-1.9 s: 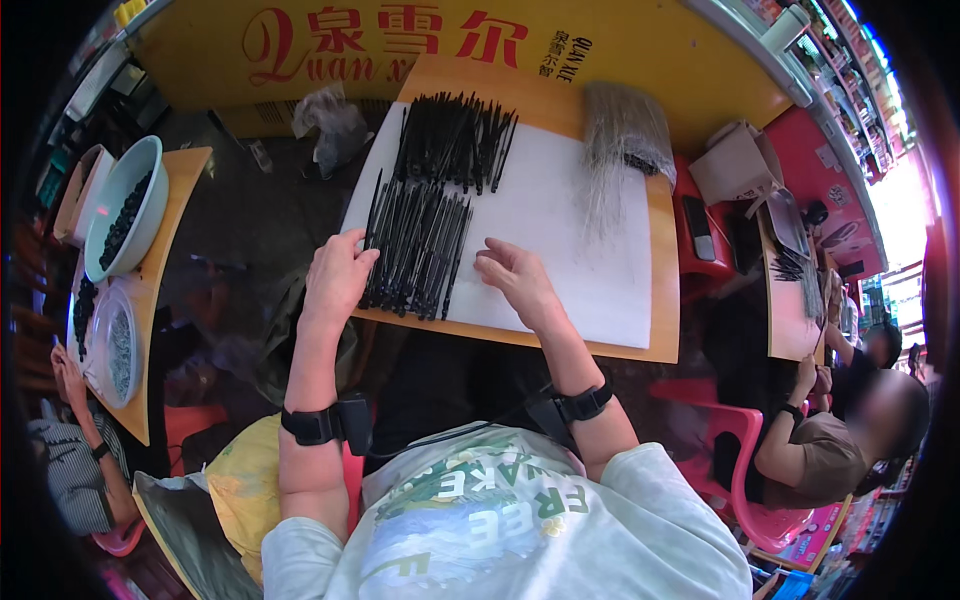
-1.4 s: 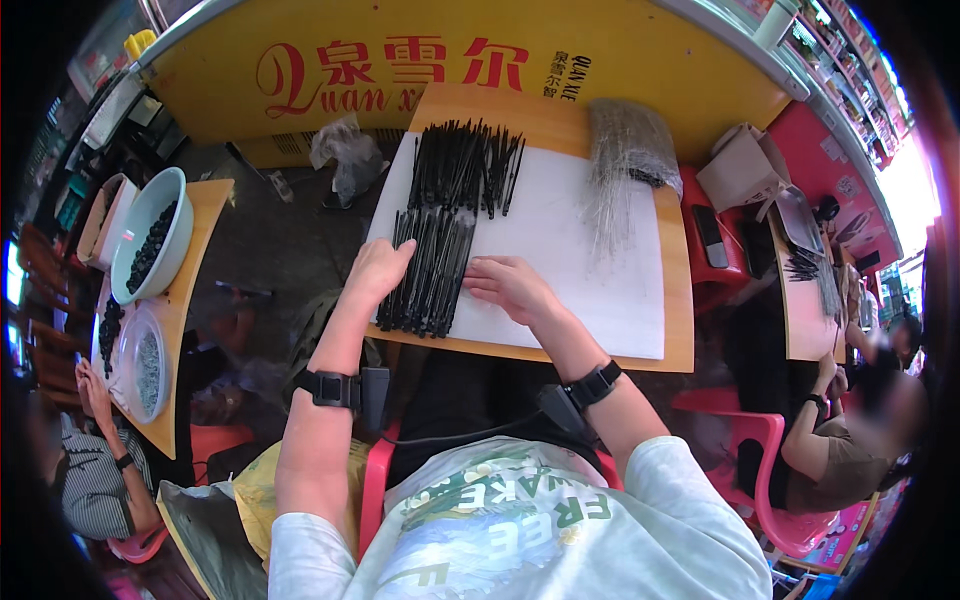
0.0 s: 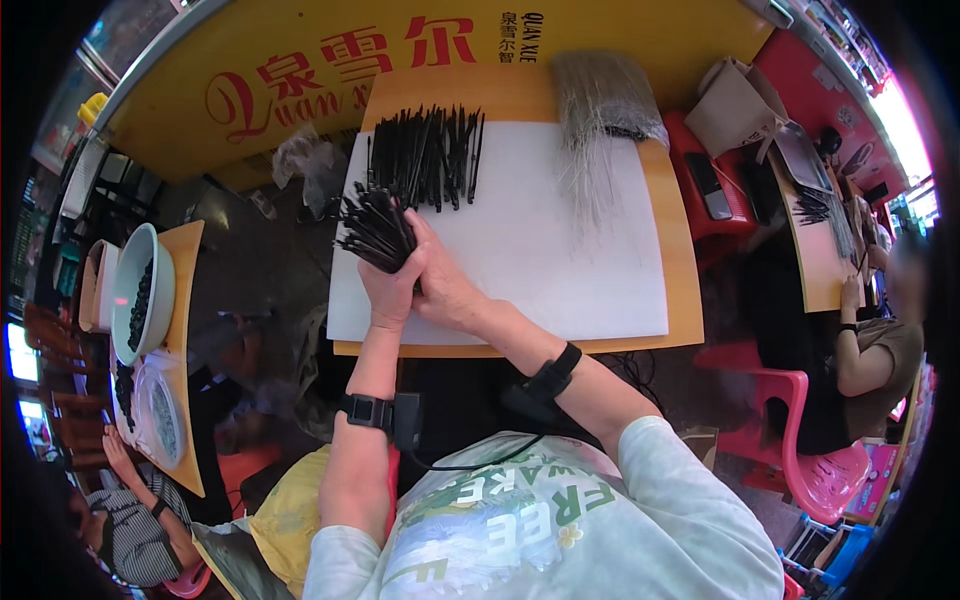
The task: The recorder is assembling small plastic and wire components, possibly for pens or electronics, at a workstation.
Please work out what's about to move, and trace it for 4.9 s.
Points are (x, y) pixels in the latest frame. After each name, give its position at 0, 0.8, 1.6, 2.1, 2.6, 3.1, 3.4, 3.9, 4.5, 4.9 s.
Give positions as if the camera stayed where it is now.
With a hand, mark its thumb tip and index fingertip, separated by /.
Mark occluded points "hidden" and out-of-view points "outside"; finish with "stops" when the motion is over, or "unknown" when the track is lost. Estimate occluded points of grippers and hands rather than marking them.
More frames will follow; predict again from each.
bundle of black plastic ribs: (378, 234) (331, 421) hidden hidden hidden hidden hidden hidden hidden hidden
olive green woven sack: (312, 367) (312, 367) (312, 367) (307, 364) (316, 348) (319, 345) (303, 368) (350, 366) (344, 363) (341, 347)
left hand: (421, 241)/(402, 217) (311, 397)/(323, 390) (359, 353)/(363, 355) (357, 329)/(364, 328) (374, 309)/(376, 311) (379, 323)/(376, 325) (348, 355)/(344, 356) (312, 401)/(305, 397) (302, 375)/(288, 374) (297, 346)/(288, 325)
right hand: (402, 285)/(404, 215) (447, 439)/(413, 411) (389, 383)/(375, 363) (353, 335)/(356, 334) (385, 358)/(387, 357) (386, 358)/(382, 352) (366, 367)/(356, 358) (454, 410)/(439, 400) (492, 382)/(483, 381) (427, 384)/(425, 374)

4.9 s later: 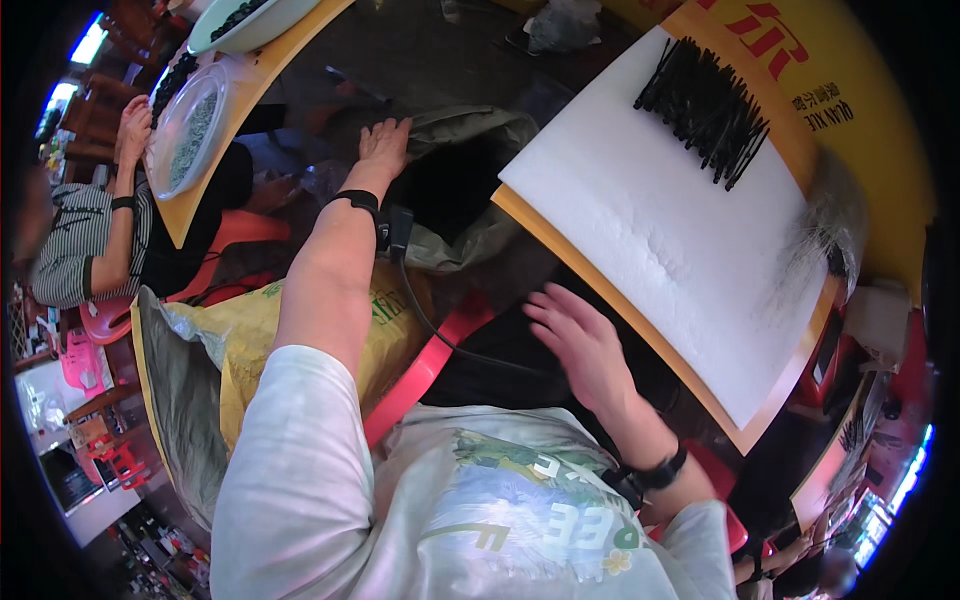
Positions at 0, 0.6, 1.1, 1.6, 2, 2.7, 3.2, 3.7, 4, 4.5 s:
black hinged plastic rib: hidden hidden hidden hidden hidden (730, 148) (730, 140) (738, 151) (766, 195) (774, 228)
left hand: (398, 152)/(405, 125) (411, 170)/(406, 150) (407, 133)/(406, 132) (389, 106)/(373, 86) outside (660, 227)/(667, 221) (661, 199)/(672, 195) (659, 194)/(669, 189) (662, 195)/(672, 194) (707, 178)/(705, 154)
right hand: (550, 308)/(541, 291) (479, 224)/(477, 228) (472, 216)/(474, 224) (448, 296)/(453, 299) (568, 469)/(560, 417) (712, 158)/(725, 161) (710, 138)/(730, 135) (707, 150)/(719, 142) (713, 204)/(714, 190) (724, 239)/(725, 209)

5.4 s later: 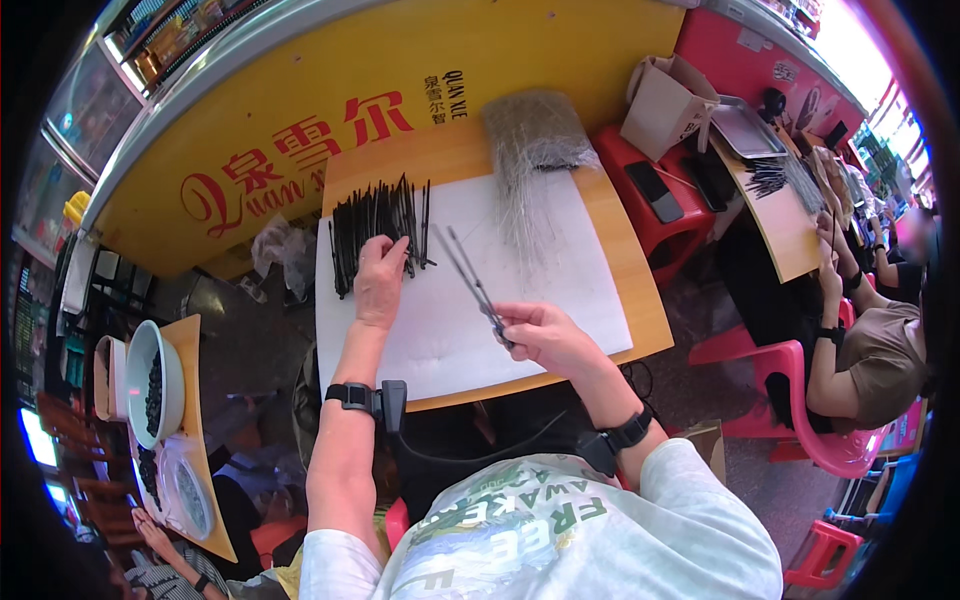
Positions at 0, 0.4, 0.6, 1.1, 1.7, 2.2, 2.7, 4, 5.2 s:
black hinged plastic rib: (474, 285) (468, 321) (480, 307) (476, 312) (476, 312) (476, 312) (476, 311) (468, 368) (473, 384)
thin silver wire: hidden hidden hidden (533, 258) (548, 350) (502, 334) hidden hidden (506, 330)
left hand: (405, 254)/(405, 238) (382, 233)/(361, 211) (415, 283)/(407, 270) (405, 315)/(405, 310) (502, 322)/(505, 309) (491, 339)/(492, 331) (470, 310)/(453, 317) (459, 350)/(466, 343) (463, 355)/(475, 346)
right hand: (501, 326)/(479, 307) (477, 353)/(462, 337) (478, 342)/(470, 323) (538, 274)/(542, 271) (566, 361)/(574, 371) (523, 327)/(511, 325) (513, 306)/(507, 300) (505, 312)/(499, 307) (504, 333)/(494, 331)

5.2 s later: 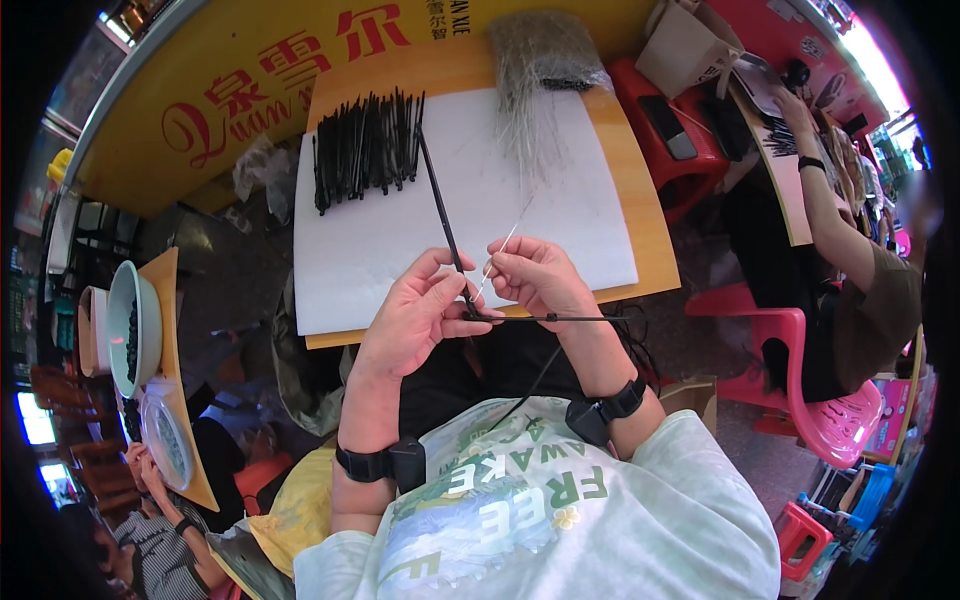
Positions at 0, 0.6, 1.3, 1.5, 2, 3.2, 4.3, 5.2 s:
black hinged plastic rib: (463, 285) (459, 283) (441, 282) (463, 260) (473, 264) (378, 258) (342, 269) (342, 269)
thin silver wire: (502, 249) (512, 237) (502, 264) (520, 239) (527, 231) hidden hidden hidden
black hinged plastic rib: hidden hidden hidden hidden hidden hidden (423, 222) (418, 249)
left hand: (453, 273)/(467, 263) (453, 276)/(464, 266) (433, 273)/(438, 266) (463, 293)/(469, 295) (479, 283)/(482, 295) (393, 293)/(398, 293) (383, 276)/(378, 261) (419, 276)/(422, 266)
right hand: (500, 252)/(490, 250) (500, 252)/(490, 248) (503, 275)/(490, 258) (505, 257)/(495, 250) (507, 255)/(505, 252) (416, 213)/(414, 209) (454, 270)/(438, 262) (441, 293)/(445, 313)

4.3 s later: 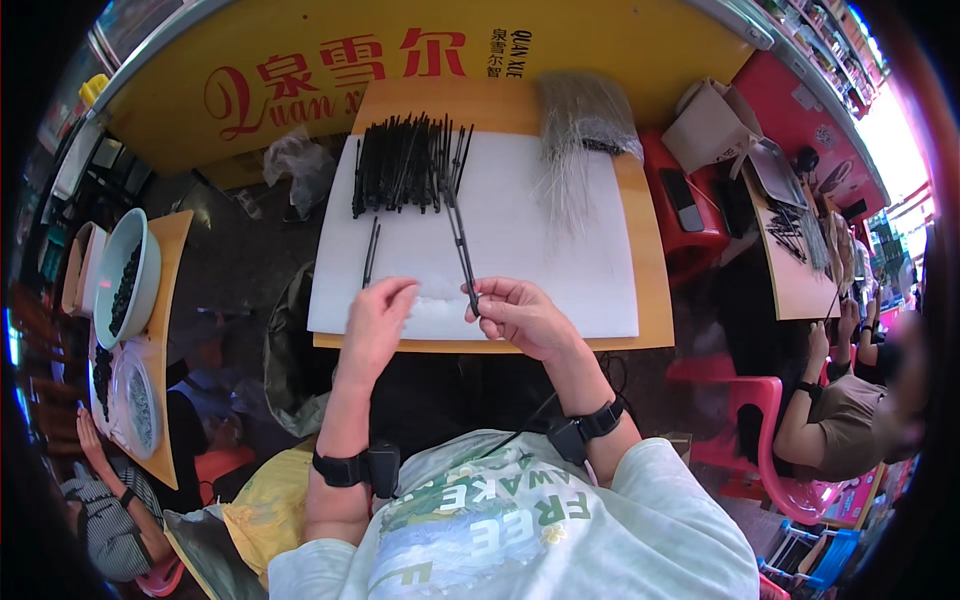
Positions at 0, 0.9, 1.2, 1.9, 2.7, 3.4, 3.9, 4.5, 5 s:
black hinged plastic rib: (461, 247) (448, 272) (435, 284) (432, 295) (478, 308) (489, 318) (492, 319) (495, 313) (492, 310)
thin silver wire: hidden hidden hidden (546, 226) (527, 291) (525, 287) (516, 299) (508, 303) (528, 293)
left hand: (409, 291)/(405, 276) (444, 298)/(447, 289) (440, 305)/(443, 298) (438, 313)/(442, 305) (462, 311)/(471, 305) (464, 313)/(483, 308) (465, 312)/(489, 313) (462, 313)/(485, 307) (466, 309)/(485, 304)
right hand: (482, 298)/(467, 288) (464, 318)/(461, 337) (533, 260)/(532, 260) (549, 258)/(541, 253) (564, 260)/(558, 260) (524, 289)/(516, 288) (520, 293)/(513, 295) (514, 297)/(505, 298) (534, 287)/(526, 288)

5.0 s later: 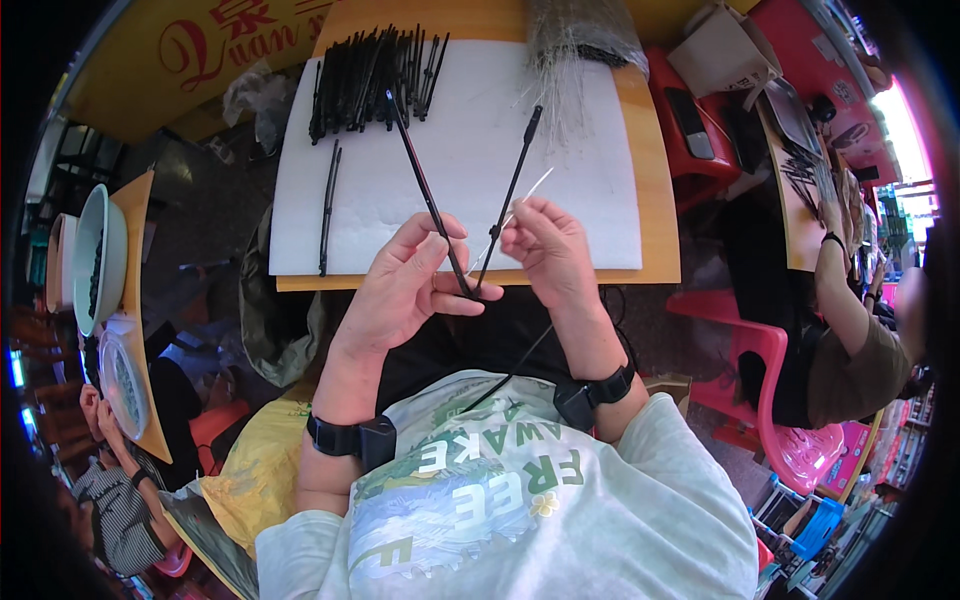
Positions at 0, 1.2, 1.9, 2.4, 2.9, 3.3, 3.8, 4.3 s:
black hinged plastic rib: (466, 237) (501, 233) (502, 231) (484, 224) (308, 210) (328, 207) (325, 208) (327, 192)
thin silver wire: (511, 214) (541, 218) (529, 211) hidden hidden hidden hidden hidden
left hand: (434, 236)/(458, 230) (482, 268)/(484, 265) (487, 262)/(481, 275) (475, 262)/(476, 270) (314, 248)/(304, 230) (322, 235)/(317, 217) (330, 233)/(316, 217) (338, 227)/(320, 208)
right hand: (519, 208)/(510, 209) (526, 222)/(519, 224) (512, 227)/(514, 221) (497, 219)/(490, 202) (421, 174)/(418, 156) (453, 155)/(446, 143) (447, 130)/(445, 117) (443, 132)/(454, 121)

